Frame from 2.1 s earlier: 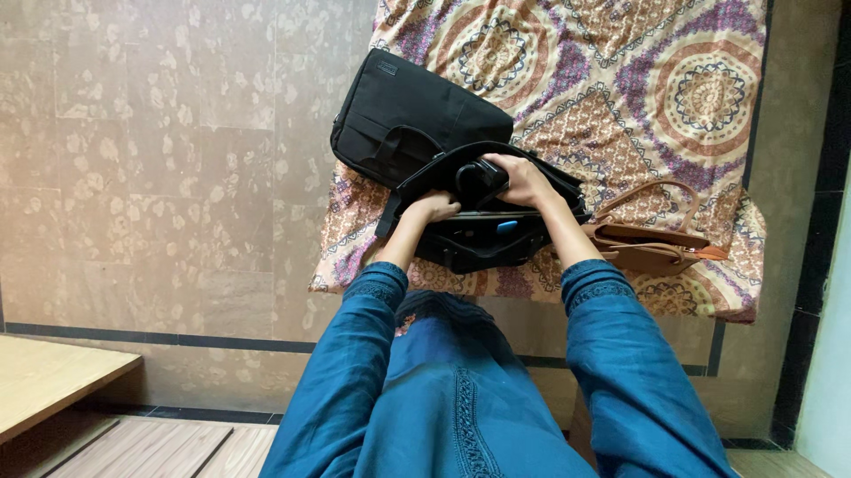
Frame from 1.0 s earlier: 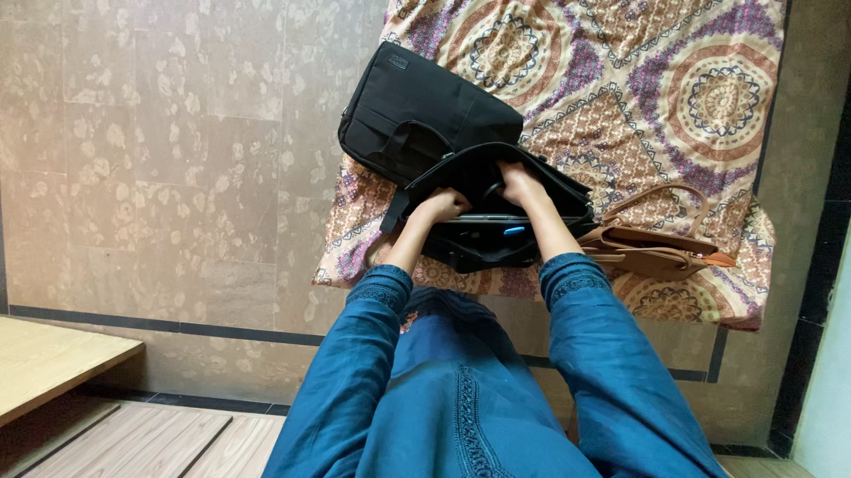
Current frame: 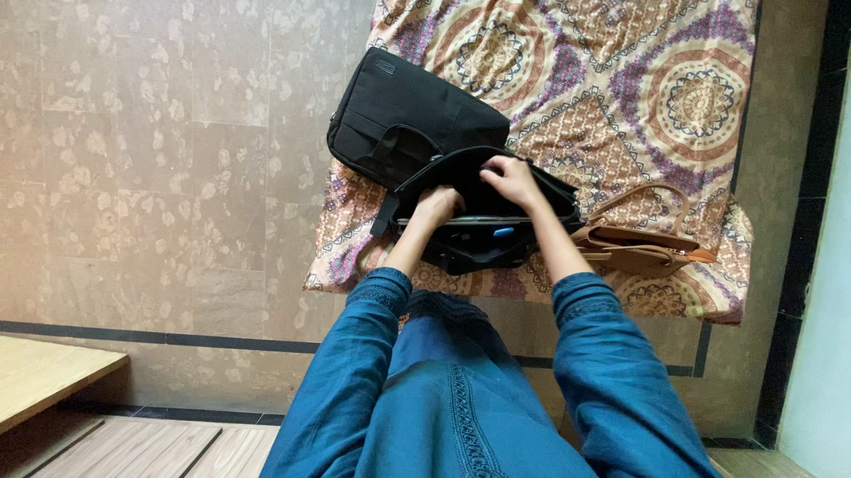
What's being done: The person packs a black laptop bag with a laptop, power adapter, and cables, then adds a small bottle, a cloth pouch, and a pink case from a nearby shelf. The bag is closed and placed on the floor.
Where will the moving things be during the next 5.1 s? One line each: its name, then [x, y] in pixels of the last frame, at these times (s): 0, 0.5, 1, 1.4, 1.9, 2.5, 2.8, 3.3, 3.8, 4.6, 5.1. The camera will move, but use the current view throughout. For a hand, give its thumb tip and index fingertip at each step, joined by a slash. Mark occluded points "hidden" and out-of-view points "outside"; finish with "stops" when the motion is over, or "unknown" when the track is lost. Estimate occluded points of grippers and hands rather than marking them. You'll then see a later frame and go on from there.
left hand: [449, 209]/[464, 207] [452, 207]/[456, 206] [457, 209]/[466, 200] [465, 213]/[473, 201] [466, 207]/[469, 212] [461, 204]/[466, 200] [465, 203]/[467, 198] [468, 198]/[470, 194] [473, 205]/[465, 194] [464, 204]/[462, 195] [453, 197]/[459, 162]
right hand: [485, 173]/[484, 167] [457, 188]/[453, 179] [474, 167]/[478, 168] [482, 174]/[478, 169] [492, 179]/[490, 169] [487, 180]/[488, 170] [477, 195]/[480, 184] [475, 198]/[477, 187] [474, 199]/[484, 194] [493, 268]/[488, 256] [503, 285]/[495, 277]

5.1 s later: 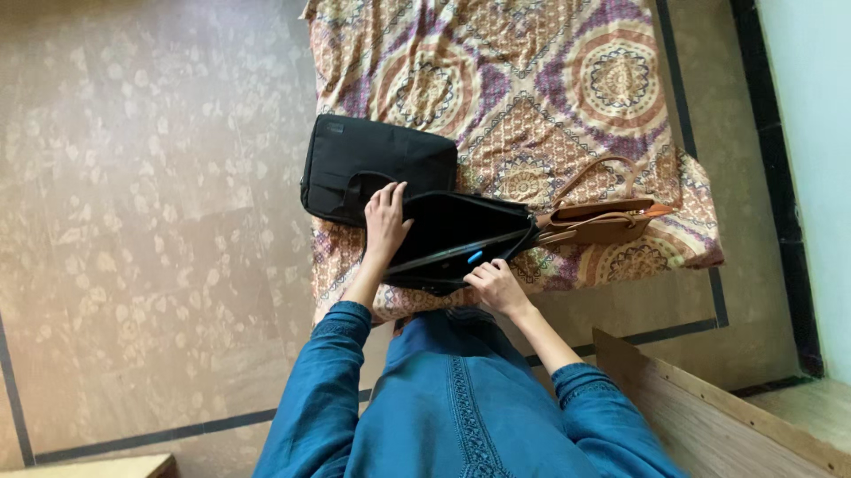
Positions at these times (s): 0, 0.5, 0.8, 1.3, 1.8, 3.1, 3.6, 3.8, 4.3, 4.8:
black handbag with blue tag: [452, 240] [431, 230] [419, 215] [392, 191] [363, 145] [387, 161] [413, 195] [419, 202] [389, 222] [389, 222]
black laptop bag: [376, 166] [376, 166] [376, 166] [376, 166] [376, 166] [370, 159] [370, 149] [372, 149] [377, 164] [378, 133]
left hand: [411, 220]/[406, 190] [415, 250]/[424, 237] [414, 267]/[430, 249] [422, 267]/[427, 255] [363, 209]/[358, 205] [354, 183]/[357, 193] [352, 159]/[354, 175] [354, 159]/[354, 171] [365, 177]/[368, 183] [404, 141]/[394, 152]
right hand: [478, 284]/[469, 279] [471, 293]/[465, 282] [468, 285]/[463, 276] [460, 274]/[454, 265] [458, 273]/[453, 262] [459, 276]/[456, 265] [464, 293]/[461, 283] [466, 304]/[465, 292] [468, 298]/[476, 296] [421, 197]/[450, 160]

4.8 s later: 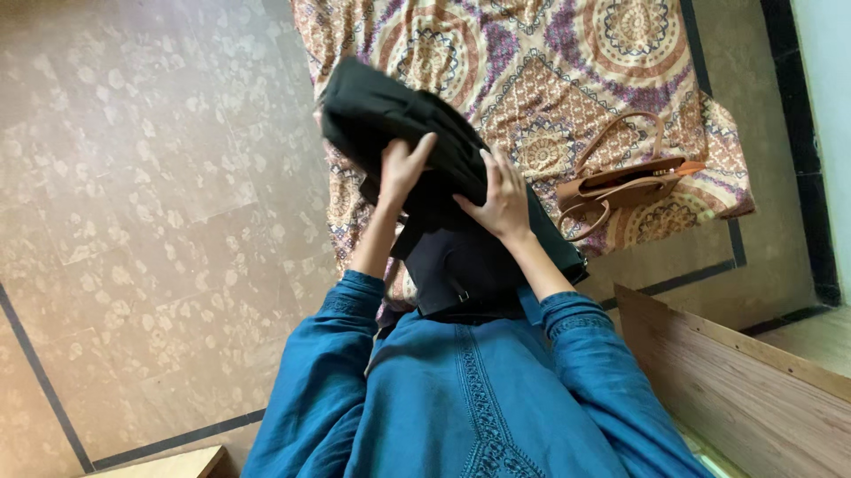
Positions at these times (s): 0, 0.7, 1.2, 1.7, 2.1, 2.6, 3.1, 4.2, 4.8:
black handbag with blue tag: [476, 263] [476, 263] [476, 263] [458, 250] [461, 234] [456, 239] [456, 228] stops
black laptop bag: [406, 133] [475, 157] [494, 151] [521, 140] [535, 142] [529, 156] [553, 176] [648, 327] [692, 438]
left hand: [432, 136]/[420, 147] [429, 166]/[442, 152] [389, 198]/[376, 200] [429, 250]/[415, 249] [421, 215]/[409, 210] [402, 207]/[392, 206] [527, 223]/[509, 212] [632, 356]/[627, 330] [678, 461]/[685, 433]
right hand: [459, 196]/[488, 155] [538, 162]/[545, 152] [541, 159]/[549, 146] [567, 167]/[571, 160] [573, 171]/[578, 167] [572, 178]/[575, 174] [610, 216]/[614, 206] [681, 379]/[683, 371] outside

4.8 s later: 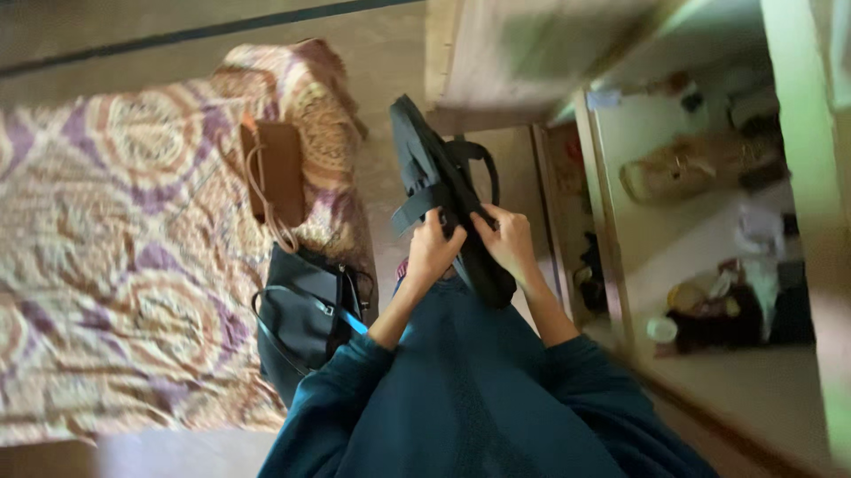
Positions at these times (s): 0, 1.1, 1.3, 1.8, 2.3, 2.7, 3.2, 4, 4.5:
black laptop bag: [449, 199] [531, 193] [513, 187] [449, 199] [366, 221] [292, 242] [252, 268] [306, 330] [446, 357]
left hand: [459, 226]/[441, 208] [521, 228]/[519, 202] [508, 224]/[503, 198] [463, 230]/[451, 207] [391, 243]/[381, 228] [331, 253]/[332, 245] [300, 277]/[295, 273] [349, 293]/[349, 329] [448, 308]/[457, 335]
right hand: [474, 213]/[477, 206] [550, 206]/[553, 202] [533, 196]/[535, 192] [476, 193]/[476, 187] [397, 199]/[403, 196] [315, 209]/[312, 199] [250, 226]/[241, 221] [278, 300]/[268, 307] [407, 339]/[401, 354]

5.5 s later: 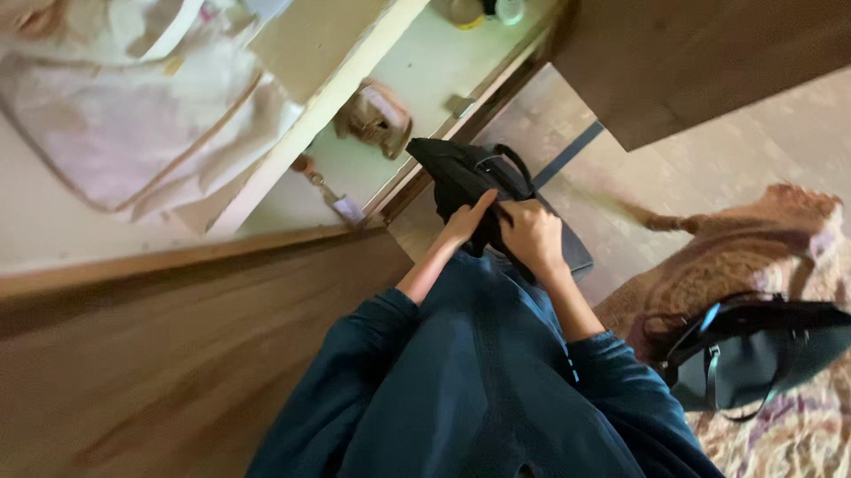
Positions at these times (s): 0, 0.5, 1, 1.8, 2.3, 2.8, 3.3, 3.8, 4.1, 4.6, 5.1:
black laptop bag: [485, 190] [395, 209] [352, 186] [351, 201] [351, 200] [328, 192] stops
left hand: [490, 194]/[480, 217] [404, 220]/[402, 233] [326, 177]/[317, 187] [302, 172]/[281, 175] [315, 185]/[279, 178] [383, 142]/[359, 114] [480, 111]/[478, 112] [496, 84]/[492, 81] [490, 70]/[493, 66] [480, 54]/[481, 33] [474, 39]/[470, 20]
right hand: [502, 217]/[501, 205] [416, 236]/[410, 225] [369, 212]/[361, 193] [392, 186]/[388, 175] [411, 168]/[408, 157] [433, 128]/[431, 120] [494, 101]/[495, 96] [519, 71]/[521, 69] [513, 53]/[515, 50] [502, 54]/[503, 51] [495, 50]/[496, 47]

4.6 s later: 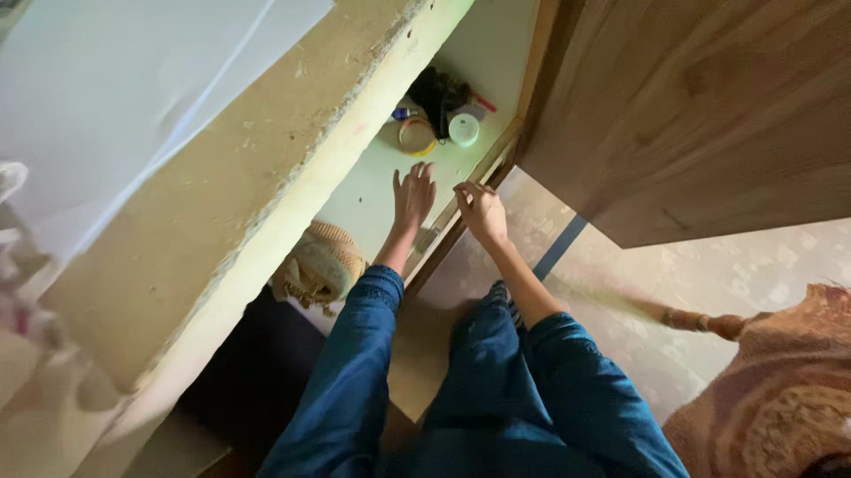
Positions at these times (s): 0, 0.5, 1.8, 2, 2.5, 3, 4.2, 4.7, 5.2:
roll of clear tape: [416, 135] [416, 137] [438, 137] [442, 138] [445, 140] [462, 137] [578, 198] [695, 265] [815, 377]
small blue bottle with clear cap: [402, 114] [402, 114] [413, 118] [415, 118] [417, 124] [430, 147] [522, 180] [674, 232] [817, 340]
left hand: [432, 184]/[429, 163] [425, 163]/[417, 144] [406, 120]/[399, 108] [393, 117]/[391, 101] [408, 122]/[405, 120] [429, 150]/[420, 136] [544, 184]/[527, 188] [681, 246]/[667, 238] [806, 354]/[781, 343]
right hand: [457, 193]/[457, 188] [448, 182]/[449, 178] [451, 144]/[456, 135] [455, 144]/[459, 134] [459, 146]/[463, 137] [480, 148]/[484, 137] [596, 221]/[602, 208] [708, 296]/[711, 283] [833, 414]/[816, 391]

